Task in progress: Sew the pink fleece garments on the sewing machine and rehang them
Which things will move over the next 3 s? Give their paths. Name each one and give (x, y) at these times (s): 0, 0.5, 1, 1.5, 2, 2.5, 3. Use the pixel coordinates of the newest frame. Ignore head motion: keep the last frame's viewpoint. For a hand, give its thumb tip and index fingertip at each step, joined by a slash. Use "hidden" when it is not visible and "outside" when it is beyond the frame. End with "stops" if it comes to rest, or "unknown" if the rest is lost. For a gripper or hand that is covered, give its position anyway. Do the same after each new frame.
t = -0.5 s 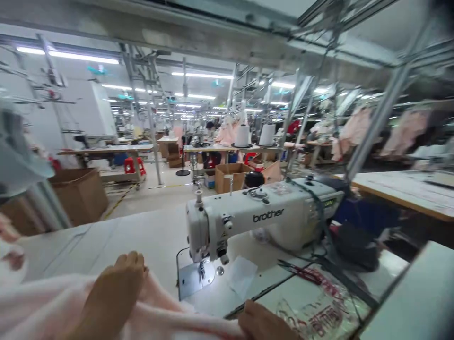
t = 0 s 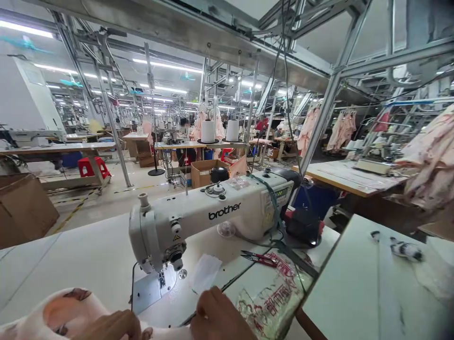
pink fleece garment with bear print: (71, 319) outside outside outside outside outside outside
right hand: outside/(194, 334) (206, 336)/outside outside outside outside outside outside

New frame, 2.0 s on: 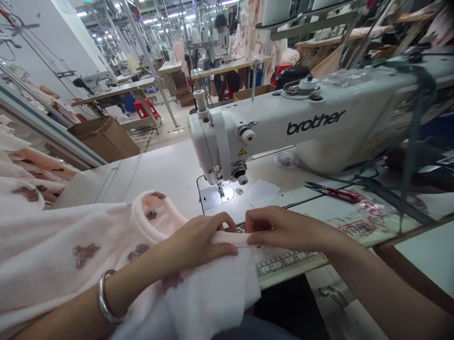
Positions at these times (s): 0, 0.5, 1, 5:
pink fleece garment with bear print: (121, 260) (124, 257) (121, 253) (122, 235)
left hand: (235, 250)/(234, 233) (241, 240)/(236, 244) (243, 244)/(243, 245) (206, 184)/(206, 187)
right hand: (252, 240)/(257, 243) (253, 238)/(260, 235) (257, 248)/(252, 240) (236, 219)/(219, 209)

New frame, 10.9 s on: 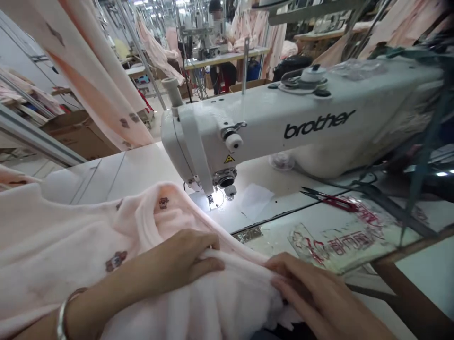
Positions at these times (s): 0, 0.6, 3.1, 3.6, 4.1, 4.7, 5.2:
pink fleece garment with bear print: (121, 255) (127, 267) (106, 256) (100, 258) (96, 255) (111, 245) (109, 242)
left hand: (226, 264)/(215, 265) (262, 273)/(254, 257) (201, 202)/(192, 204) (200, 196)/(198, 201) (200, 196)/(200, 198) (202, 194)/(199, 202) unknown
right hand: (278, 282)/(268, 284) (278, 258)/(280, 265) unknown

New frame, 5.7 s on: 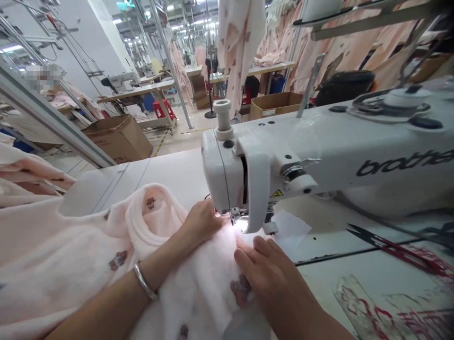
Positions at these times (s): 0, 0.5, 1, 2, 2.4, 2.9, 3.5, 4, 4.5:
pink fleece garment with bear print: (124, 264) (127, 256) (69, 281) hidden hidden hidden outside outside (110, 292)
right hand: (253, 273)/(247, 281) (231, 262)/(223, 240) (307, 220)/(278, 211) outside (275, 281)/(250, 258) unknown

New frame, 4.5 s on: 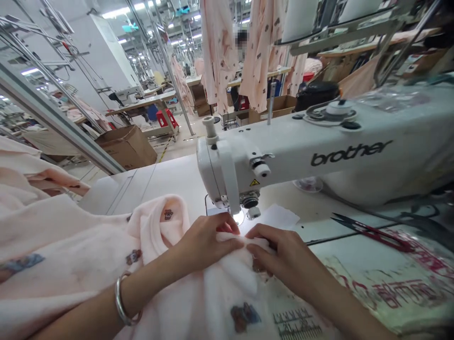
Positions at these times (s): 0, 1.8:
pink fleece garment with bear print: (131, 264) (139, 247)
left hand: (241, 243)/(239, 238) (224, 213)/(220, 217)

